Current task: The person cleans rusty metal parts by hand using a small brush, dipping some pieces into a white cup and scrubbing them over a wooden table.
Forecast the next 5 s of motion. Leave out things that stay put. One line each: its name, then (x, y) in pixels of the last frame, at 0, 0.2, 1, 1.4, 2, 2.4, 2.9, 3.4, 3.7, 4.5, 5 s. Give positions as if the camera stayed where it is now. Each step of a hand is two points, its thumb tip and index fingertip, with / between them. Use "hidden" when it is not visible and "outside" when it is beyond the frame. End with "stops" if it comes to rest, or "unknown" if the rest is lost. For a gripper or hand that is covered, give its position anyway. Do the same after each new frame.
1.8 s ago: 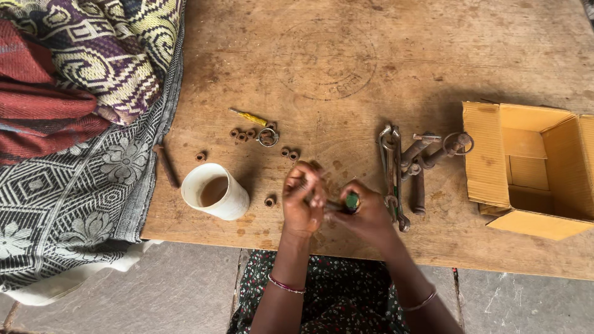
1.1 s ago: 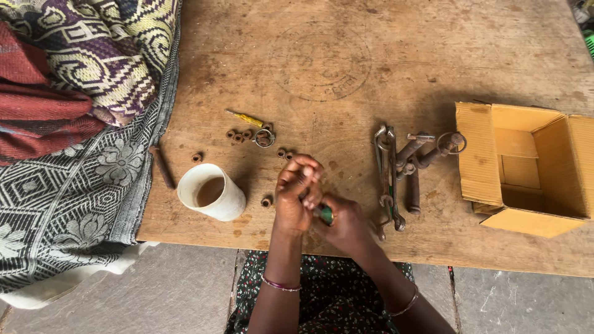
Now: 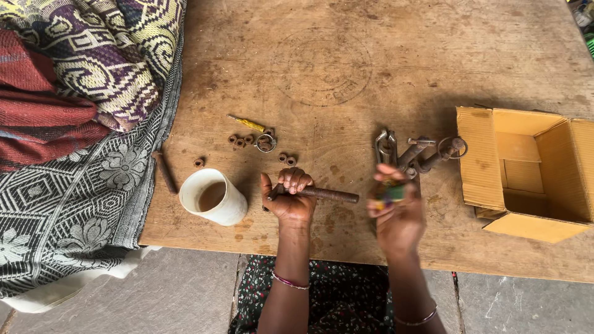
rusty L-headed threaded bolt: (314, 192) (315, 196) (318, 197) (342, 210) (353, 198) (355, 201) (355, 200) (358, 200) (356, 204) (360, 194) (344, 184)
small multicoloured rag: (390, 194) (353, 212) (351, 230) (390, 195) (376, 205) (399, 195) (403, 213) (386, 222) (388, 224) (391, 217) (403, 187)
left hand: (260, 172)/(279, 182) (263, 173)/(282, 184) (284, 172)/(313, 170) (329, 172)/(344, 182) (359, 208)/(351, 194) (356, 211)/(350, 194) (359, 214)/(349, 192) (353, 206)/(354, 178) (345, 205)/(352, 184) (342, 192)/(354, 182) (330, 191)/(343, 216)
right hand: (402, 184)/(383, 177) (364, 186)/(352, 196) (357, 197)/(349, 217) (413, 191)/(386, 186) (361, 209)/(366, 197) (402, 200)/(402, 193) (378, 213)/(375, 204) (365, 209)/(361, 209) (366, 212)/(365, 209) (390, 210)/(384, 203) (436, 188)/(404, 170)

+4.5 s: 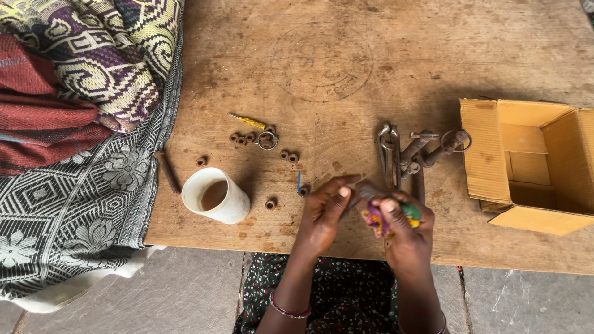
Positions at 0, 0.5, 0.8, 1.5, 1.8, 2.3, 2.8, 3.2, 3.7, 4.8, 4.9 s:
rusty L-headed threaded bolt: (360, 192) (343, 181) (351, 190) (349, 194) (347, 199) (336, 193) (335, 189) (340, 194) (344, 194) (332, 192) (332, 191)
small multicoloured rag: (392, 214) (403, 184) (387, 184) (369, 192) (350, 189) (342, 187) (373, 183) (369, 191) (392, 192) (363, 218) (352, 213)
left hand: (342, 190)/(353, 180) (329, 189)/(343, 215) (333, 188)/(341, 227) (333, 191)/(336, 230) (333, 189)/(334, 231) (327, 187)/(328, 225) (323, 186)/(326, 227) (289, 183)/(352, 178) (287, 185)/(358, 181) (304, 182)/(344, 183) (325, 186)/(345, 182)
right hand: (390, 207)/(384, 201) (436, 184)/(404, 166) (377, 187)/(377, 175) (364, 188)/(359, 180) (362, 193)/(351, 191) (348, 187)/(342, 184) (372, 184)/(364, 176) (356, 185)/(353, 178) (378, 176)/(375, 174) (353, 215)/(344, 211) (353, 219)/(341, 198)

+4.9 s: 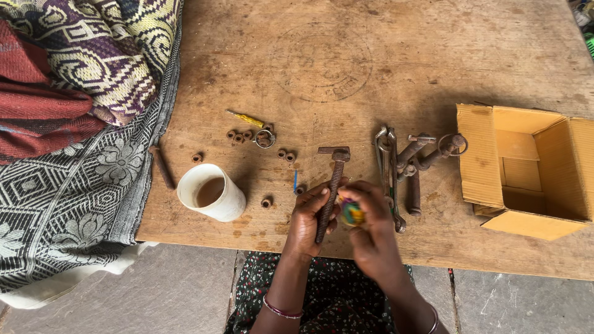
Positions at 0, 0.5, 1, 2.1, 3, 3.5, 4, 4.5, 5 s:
rusty L-headed threaded bolt: (331, 190) (330, 187) (318, 187) (338, 182) (362, 182) (371, 182) (370, 207) (362, 208) (352, 200)
small multicoloured rag: (351, 212) hidden hidden (366, 189) (380, 178) (385, 177) (385, 201) (377, 199) (365, 201)
left hand: (325, 185)/(345, 182) (325, 188)/(338, 176) (308, 188)/(328, 175) (325, 190)/(336, 179) (357, 195)/(364, 204) (359, 200)/(371, 227) (356, 211)/(352, 249) (350, 209)/(347, 242) (340, 205)/(349, 214)
right hand: (351, 218)/(341, 198) (334, 234)/(320, 223) (315, 248)/(304, 235) (344, 201)/(357, 172) (367, 172)/(363, 169) (376, 182)/(366, 174) (385, 209)/(366, 197) (371, 198)/(359, 187) (359, 200)/(341, 190)

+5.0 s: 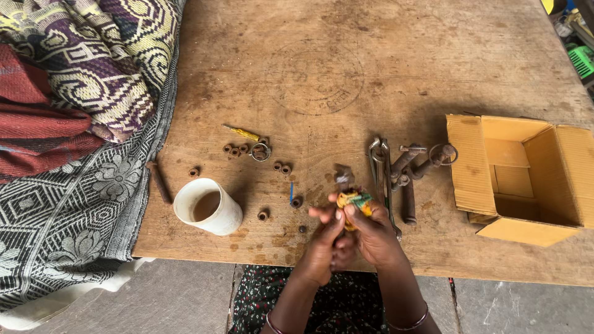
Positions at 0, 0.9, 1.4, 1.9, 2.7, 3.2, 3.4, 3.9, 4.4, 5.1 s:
rusty L-headed threaded bolt: (343, 206) (334, 201) (298, 209) (287, 202) (304, 208) (309, 222) (301, 221) (310, 205) (296, 219) (321, 185)
small multicoloured rag: (355, 205) (351, 206) (332, 222) (317, 220) (322, 229) (356, 202) (328, 216) (323, 219) (319, 222) (329, 192)
left hand: (333, 212)/(342, 220) (313, 204)/(354, 237) (318, 196)/(311, 215) (308, 186)/(302, 211) (301, 180)/(301, 180) (288, 189)/(290, 195) (270, 186)/(275, 194) (275, 178)/(298, 184) (247, 181)/(269, 199) (279, 137)/(303, 153)
right hand: (349, 205)/(331, 196) (338, 214)/(332, 206) (336, 233)/(324, 212) (314, 225)/(323, 195) (322, 233)/(327, 218) (329, 217)/(330, 219) (305, 229)/(319, 213) (305, 233)/(314, 231) (308, 230)/(315, 218) (326, 195)/(332, 186)

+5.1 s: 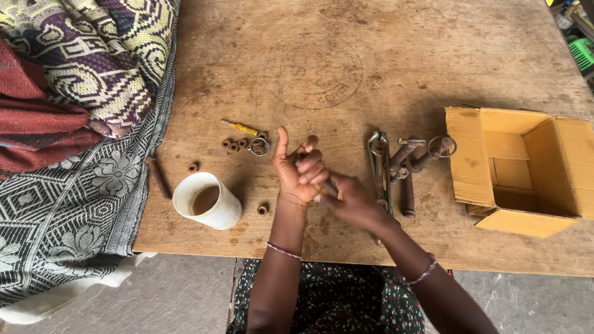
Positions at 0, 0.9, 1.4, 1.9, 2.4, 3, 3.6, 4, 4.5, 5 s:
rusty L-headed threaded bolt: (320, 181) (321, 183) (318, 194) (259, 223) (153, 293) (157, 270) (175, 268) (183, 259) (188, 251) (187, 251)
small multicoloured rag: (329, 188) (335, 188) (382, 198) (292, 165) hidden hidden hidden hidden hidden hidden
left hand: (278, 133)/(302, 149) (291, 142)/(300, 165) (259, 150)/(285, 168) (181, 206)/(215, 212) outside/(96, 317) (80, 303)/(108, 290) (92, 290)/(124, 281) (102, 277)/(135, 270) (109, 267)/(140, 260) (106, 268)/(138, 262)
right hand: (325, 191)/(331, 182) (319, 212)/(330, 200) (375, 180)/(370, 167) (279, 171)/(272, 168) (213, 196)/(219, 197) (229, 190)/(230, 196) (216, 193)/(216, 191) (200, 184)/(208, 186) (196, 187)/(204, 191) (185, 177)/(189, 178)

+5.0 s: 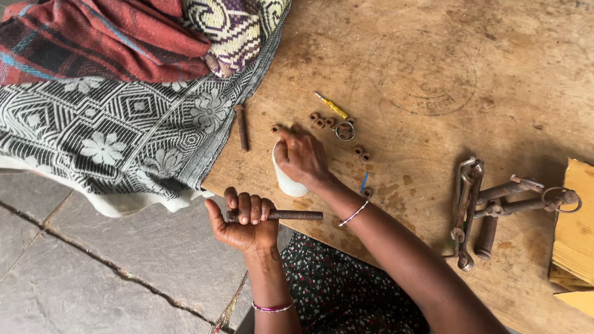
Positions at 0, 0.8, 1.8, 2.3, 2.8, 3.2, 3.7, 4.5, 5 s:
rusty L-headed threaded bolt: (274, 214) (274, 214) (302, 204) (370, 196) (392, 205) (390, 199) (398, 201) (391, 195) (407, 183)
small multicoloured rag: hidden hidden (317, 140) (382, 199) (380, 219) (399, 211) (425, 201) (396, 198) (435, 192)
left hand: (201, 203)/(230, 208) (203, 202)/(231, 207) (251, 188)/(258, 173) (353, 183)/(360, 158) (395, 192)/(409, 168) (368, 173)/(388, 205) (388, 177)/(393, 206) (387, 184)/(393, 201) (400, 187)/(400, 172)
right hand: (283, 142)/(283, 144) (273, 142)/(278, 140) (316, 146)/(314, 140) (371, 222)/(384, 197) (372, 234)/(375, 223) (409, 200)/(413, 192) (422, 206)/(424, 192) (405, 207)/(408, 184) (413, 193)/(421, 182)

